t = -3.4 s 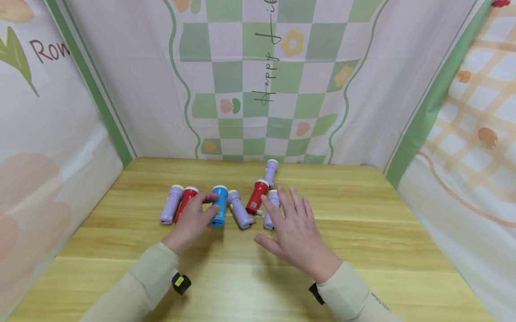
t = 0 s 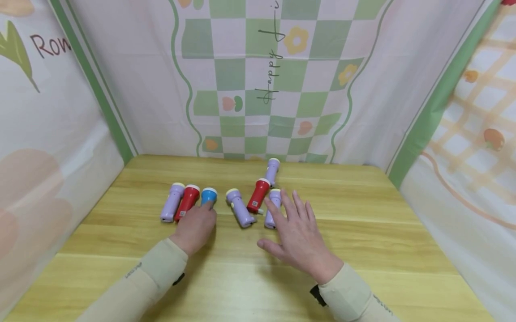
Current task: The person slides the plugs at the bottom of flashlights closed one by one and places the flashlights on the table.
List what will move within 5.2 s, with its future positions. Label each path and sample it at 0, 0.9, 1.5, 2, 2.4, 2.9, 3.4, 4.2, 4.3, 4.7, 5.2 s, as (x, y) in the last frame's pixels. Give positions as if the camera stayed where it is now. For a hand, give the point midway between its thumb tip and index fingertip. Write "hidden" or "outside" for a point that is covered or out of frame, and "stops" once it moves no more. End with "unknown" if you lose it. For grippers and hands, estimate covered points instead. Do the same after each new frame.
purple flashlight: (239, 208) (239, 208) (239, 208) (239, 208) (239, 208) (239, 208) (239, 209) (238, 210) (239, 211) (238, 215) (237, 219)
left hand: (220, 219) (217, 220) (238, 212) (253, 212) (256, 215) (255, 216) (254, 215) (254, 215) (254, 216) (255, 218) (255, 224)

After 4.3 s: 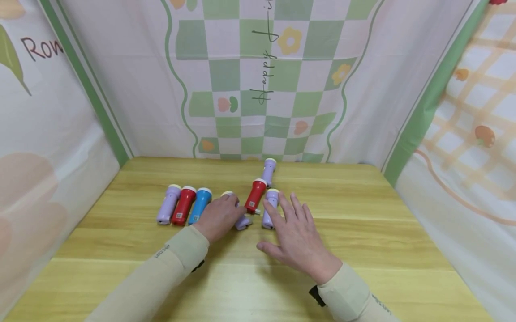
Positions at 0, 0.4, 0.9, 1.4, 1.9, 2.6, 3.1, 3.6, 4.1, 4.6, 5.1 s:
purple flashlight: (235, 211) (235, 216) (234, 219) (234, 225) (236, 224) (237, 223) (238, 223) (239, 225) (241, 225) (244, 224) (250, 225)
left hand: (251, 216) (252, 219) (252, 224) (256, 231) (259, 227) (260, 219) (261, 210) (265, 215) (264, 217) (265, 217) (269, 219)

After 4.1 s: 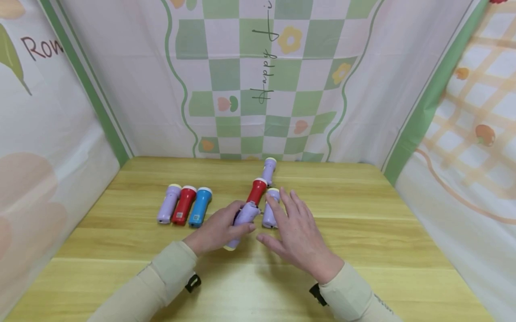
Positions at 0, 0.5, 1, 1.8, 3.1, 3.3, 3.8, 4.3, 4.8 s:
purple flashlight: (241, 224) (245, 224) (251, 225) (254, 228) stops
left hand: (264, 217) (266, 216) (269, 218) (272, 222) stops
right hand: (273, 215) (273, 212) (271, 212) (270, 217) (268, 225) stops

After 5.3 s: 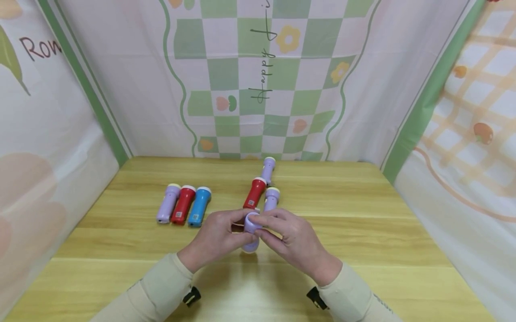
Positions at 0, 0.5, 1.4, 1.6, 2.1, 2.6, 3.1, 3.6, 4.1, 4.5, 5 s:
purple flashlight: (252, 232) (251, 233) (250, 231) (250, 231) (250, 226) (249, 223) (245, 222) (244, 219) (241, 218) (234, 213) (228, 212)
left hand: (270, 225) (270, 226) (269, 227) (269, 225) (270, 225) (271, 224) (266, 219) (259, 217) (258, 217) (253, 216) (247, 216)
right hand: (263, 227) (262, 226) (262, 227) (262, 227) (261, 229) (262, 228) (263, 227) (271, 222) (280, 219) (284, 220) (285, 223)

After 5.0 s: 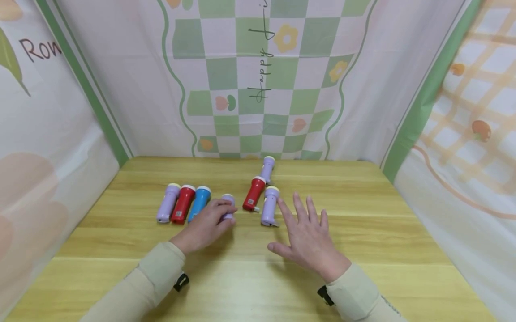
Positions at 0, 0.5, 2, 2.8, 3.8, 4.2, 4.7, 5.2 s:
purple flashlight: (227, 211) (225, 211) (220, 210) (215, 206) stops
left hand: (247, 215) (246, 219) (239, 222) (231, 216) (230, 219) (231, 217) (243, 211) (258, 209)

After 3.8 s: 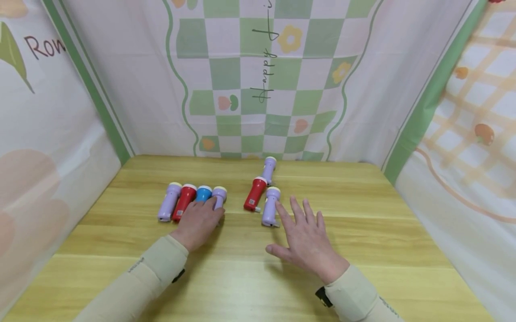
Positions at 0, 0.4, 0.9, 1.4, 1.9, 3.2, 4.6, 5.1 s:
red flashlight: (256, 194) (256, 194) (256, 194) (256, 194) (256, 194) (255, 193) (249, 195) (245, 196)
left hand: (231, 219) (232, 217) (244, 211) (259, 209) (264, 210) (270, 211) (266, 207) (261, 201)

